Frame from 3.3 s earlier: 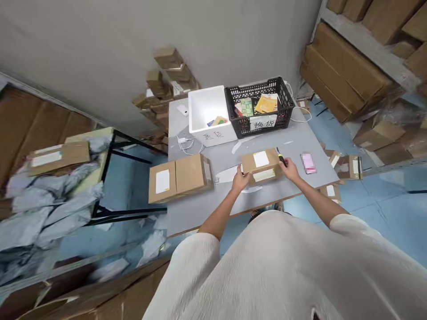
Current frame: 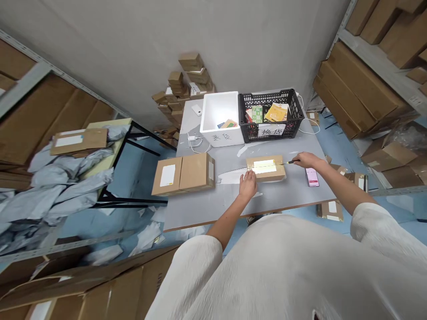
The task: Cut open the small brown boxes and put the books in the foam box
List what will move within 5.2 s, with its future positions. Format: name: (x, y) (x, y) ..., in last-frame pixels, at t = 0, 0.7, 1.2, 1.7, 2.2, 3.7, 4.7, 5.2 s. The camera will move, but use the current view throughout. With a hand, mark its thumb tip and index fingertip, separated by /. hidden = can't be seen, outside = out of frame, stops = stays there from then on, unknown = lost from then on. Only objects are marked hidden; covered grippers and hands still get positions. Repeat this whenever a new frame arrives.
black and yellow utility knife: (293, 162) (300, 162) (296, 163) (289, 169) (291, 173) (291, 177) (284, 165) (276, 163)
left hand: (255, 183)/(256, 170) (276, 176)/(276, 165) (275, 177)/(275, 165) (271, 183)/(274, 172) (271, 184)/(274, 172) (271, 173)/(275, 163) (268, 177)/(268, 167) (255, 182)/(256, 174)
right hand: (294, 164)/(293, 164) (302, 163)/(301, 165) (297, 164)/(297, 166) (293, 171)/(293, 172) (291, 177)/(295, 181) (293, 181)/(290, 174) (285, 169)/(284, 163) (277, 168)/(276, 164)

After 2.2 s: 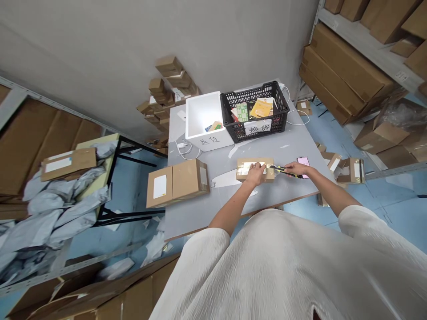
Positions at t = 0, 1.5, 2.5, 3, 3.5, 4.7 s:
small brown cardboard box: (256, 169) (255, 169) (256, 172) (257, 170) (258, 164) (260, 161)
black and yellow utility knife: (281, 168) (282, 172) (274, 160) (266, 160) (271, 161) (283, 157)
left hand: (263, 182)/(265, 169) (262, 171)/(265, 159) (260, 175)/(258, 165) (247, 181)/(247, 173) (256, 170)/(255, 162) (264, 177)/(266, 159)
right hand: (282, 172)/(286, 175) (285, 175)/(281, 169) (275, 165)/(274, 159) (267, 165)/(267, 160) (271, 165)/(273, 161) (281, 157)/(283, 157)

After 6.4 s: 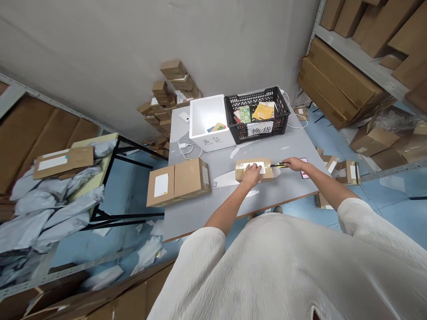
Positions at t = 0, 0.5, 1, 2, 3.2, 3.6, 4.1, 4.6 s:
black and yellow utility knife: (282, 165) (280, 166) (282, 165) (279, 169) (292, 168) (290, 167) (290, 171) (290, 171)
left hand: (259, 179)/(262, 169) (259, 179)/(261, 169) (260, 169)/(260, 158) (259, 167)/(261, 156) (254, 174)/(252, 166) (249, 174)/(247, 165) (244, 177)/(235, 166) (246, 181)/(243, 173)
right hand: (284, 165)/(281, 167) (281, 166)/(279, 167) (284, 167)/(283, 167) (281, 173)/(277, 168) (294, 173)/(295, 171) (290, 170)/(290, 169) (272, 164)/(271, 161) (266, 159)/(265, 153)

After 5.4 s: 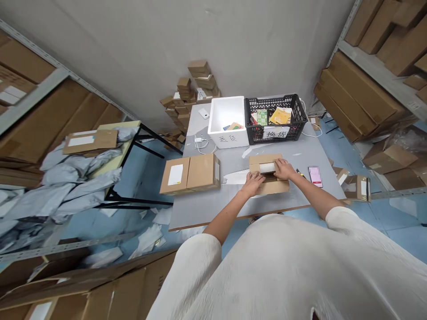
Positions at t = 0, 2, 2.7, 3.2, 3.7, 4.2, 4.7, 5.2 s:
yellow picture book: hidden hidden (270, 175) (264, 176) (265, 169) (265, 168) (275, 148) (292, 151)
translucent plastic wrap: hidden hidden hidden (260, 176) (260, 168) (261, 166) (274, 146) (291, 150)
left hand: (259, 188)/(267, 180) (259, 189)/(255, 165) (257, 191)/(254, 165) stops
right hand: (274, 174)/(274, 161) (259, 184)/(258, 182) (259, 189)/(260, 187) (261, 175)/(262, 176) (266, 167)/(264, 169) (268, 167)/(263, 160) (283, 143)/(283, 136) (301, 155)/(298, 145)

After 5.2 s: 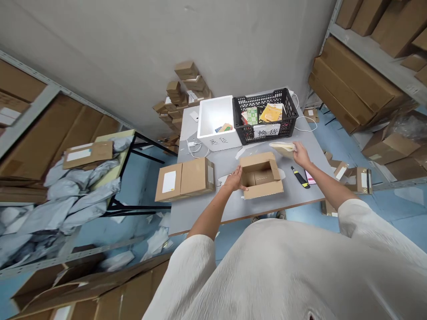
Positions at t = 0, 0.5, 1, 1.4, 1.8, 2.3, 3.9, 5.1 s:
small brown cardboard box: (260, 175) (258, 175) (258, 173) (250, 172) (233, 162) (225, 158) (220, 156) (220, 156)
yellow picture book: (284, 149) (291, 162) (292, 163) (292, 163) (292, 163) (292, 163) (289, 162) (277, 173)
translucent plastic wrap: (283, 148) (291, 162) (292, 164) (292, 164) (292, 164) (292, 164) (289, 164) (277, 175)
left hand: (249, 191)/(243, 165) (247, 191)/(242, 167) (255, 188)/(254, 176) (256, 189)/(255, 182) (237, 177)/(238, 176) (228, 174)/(230, 171) (278, 170)/(278, 167) (270, 187)/(269, 185)
right hand: (293, 153)/(290, 143) (293, 175)/(287, 169) (275, 174)/(275, 169) (267, 174)/(267, 170) (251, 163)/(252, 160) (244, 157)/(245, 152) (292, 177)/(289, 173) (287, 178)/(285, 176)

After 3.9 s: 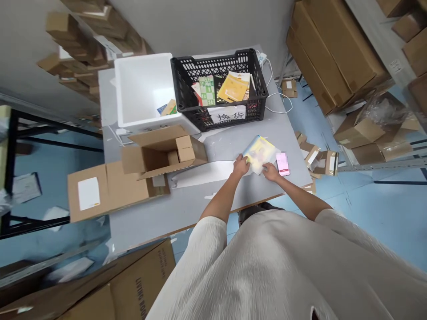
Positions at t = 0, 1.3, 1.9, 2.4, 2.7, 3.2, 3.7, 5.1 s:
yellow picture book: (260, 154) (246, 167) (245, 168) (245, 166) (247, 167) (246, 168) (245, 168) (243, 170)
translucent plastic wrap: (260, 156) (246, 171) (243, 172) (243, 169) (240, 169) (236, 171) stops
left hand: (248, 164)/(248, 159) (238, 184)/(237, 182) (231, 186)/(237, 176) (244, 182)/(250, 171) (237, 184)/(239, 174) (235, 182)/(234, 173) stops
right hand: (263, 170)/(261, 166) (257, 173)/(255, 170) (238, 182)/(232, 181) (251, 180)/(246, 175) (258, 175)/(257, 168) (253, 169)/(257, 168) (250, 169)/(254, 168) (248, 170)/(254, 169)

